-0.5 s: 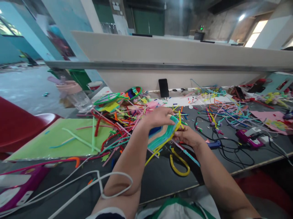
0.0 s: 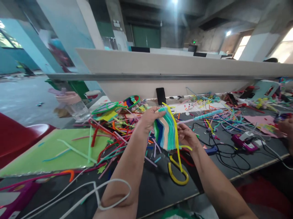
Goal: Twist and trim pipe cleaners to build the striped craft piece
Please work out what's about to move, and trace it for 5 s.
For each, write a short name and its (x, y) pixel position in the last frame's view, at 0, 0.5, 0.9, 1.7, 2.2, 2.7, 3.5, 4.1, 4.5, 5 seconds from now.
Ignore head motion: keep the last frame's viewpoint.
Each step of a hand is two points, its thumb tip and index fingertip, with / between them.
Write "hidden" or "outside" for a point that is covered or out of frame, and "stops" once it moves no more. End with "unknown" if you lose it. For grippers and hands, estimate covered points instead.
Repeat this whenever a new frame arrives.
striped pipe cleaner fan with yellow trim and blue handle: (166, 130) (186, 133) (178, 130) (163, 133) (163, 134) (165, 126) (172, 129) (168, 133) (167, 136) (168, 136)
left hand: (167, 112)/(166, 112) (180, 116)/(178, 115) (179, 114)/(176, 113) (173, 119)/(172, 116) (173, 121)/(173, 117) (169, 111)/(166, 108) (176, 113)/(174, 111) (176, 118)/(175, 115) (178, 123)/(177, 121) (178, 123)/(177, 122)

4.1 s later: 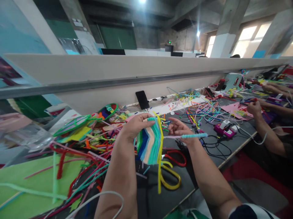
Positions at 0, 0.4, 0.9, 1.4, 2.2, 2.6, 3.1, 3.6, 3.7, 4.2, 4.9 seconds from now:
striped pipe cleaner fan with yellow trim and blue handle: (151, 141) (151, 144) (152, 143) (152, 142) (156, 134) (159, 134) (162, 135) (162, 135) (162, 136) (152, 139) (155, 148)
left hand: (156, 123)/(156, 119) (160, 128)/(159, 125) (160, 128)/(159, 126) (161, 127)/(159, 125) (158, 119)/(155, 117) (160, 119)/(158, 117) (165, 121)/(163, 119) (164, 120)/(162, 119) (163, 120)/(162, 118) (153, 122)/(154, 120) (165, 131)/(164, 128)
right hand: (176, 135)/(169, 121) (169, 131)/(169, 134) (168, 129)/(170, 133) (169, 129)/(170, 132) (180, 119)/(176, 115) (183, 118)/(179, 113) (190, 117)/(181, 115) (189, 117)/(180, 115) (189, 117)/(180, 114) (189, 121)/(181, 111) (170, 130)/(168, 131)

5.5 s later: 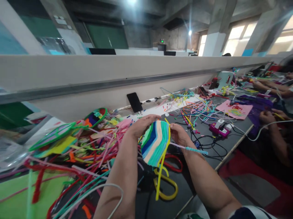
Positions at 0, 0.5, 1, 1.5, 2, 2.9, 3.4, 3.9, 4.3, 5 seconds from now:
striped pipe cleaner fan with yellow trim and blue handle: (156, 142) (163, 118) (161, 115) (165, 115) (160, 117) stops
left hand: (158, 119)/(162, 118) (173, 130)/(172, 123) (170, 129)/(170, 123) (162, 127)/(164, 124) (165, 125)/(164, 125) (165, 126)/(164, 125) (165, 127)/(165, 126) (164, 126)/(164, 125) (165, 128)/(164, 126) (167, 128)/(166, 127)
right hand: (170, 127)/(170, 129) (178, 121)/(178, 121) (176, 121)/(177, 121) (178, 121)/(179, 121) (174, 123)/(176, 120) (174, 122)/(177, 123) (175, 123)/(177, 123) (175, 122)/(177, 120) (175, 122)/(177, 122) (177, 122)/(179, 123)

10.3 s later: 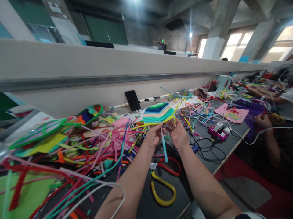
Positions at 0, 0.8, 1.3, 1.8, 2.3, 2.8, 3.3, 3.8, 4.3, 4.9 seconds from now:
striped pipe cleaner fan with yellow trim and blue handle: (159, 114) (158, 111) (163, 115) (168, 116) (168, 117) (149, 171) (142, 188) (144, 198) (143, 195) (145, 197)
left hand: (163, 123)/(163, 122) (160, 117)/(168, 119) (174, 123)/(176, 121) (185, 130)/(179, 122) unknown
right hand: (179, 121)/(175, 119) (166, 133)/(169, 118) (178, 125)/(176, 119) (182, 120)/(179, 117) (183, 121)/(181, 118) (162, 140)/(155, 140) (166, 164)/(148, 154) (151, 172)/(150, 169) (149, 169)/(149, 167) (150, 173)/(149, 168)

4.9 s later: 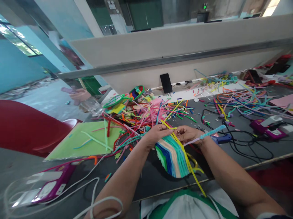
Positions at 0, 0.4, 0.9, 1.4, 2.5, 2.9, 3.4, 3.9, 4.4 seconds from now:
striped pipe cleaner fan with yellow trim and blue handle: (172, 155) (172, 154) (171, 155) (172, 154) (173, 153) (172, 151) (171, 151) (173, 148) (174, 148)
left hand: (175, 131)/(172, 135) (174, 131)/(170, 135) (173, 131)/(169, 134) (175, 131)/(173, 132) (173, 133)/(172, 128) (171, 128)/(170, 127) (171, 128)/(170, 130) (167, 122)/(166, 123) (171, 126)/(173, 125)

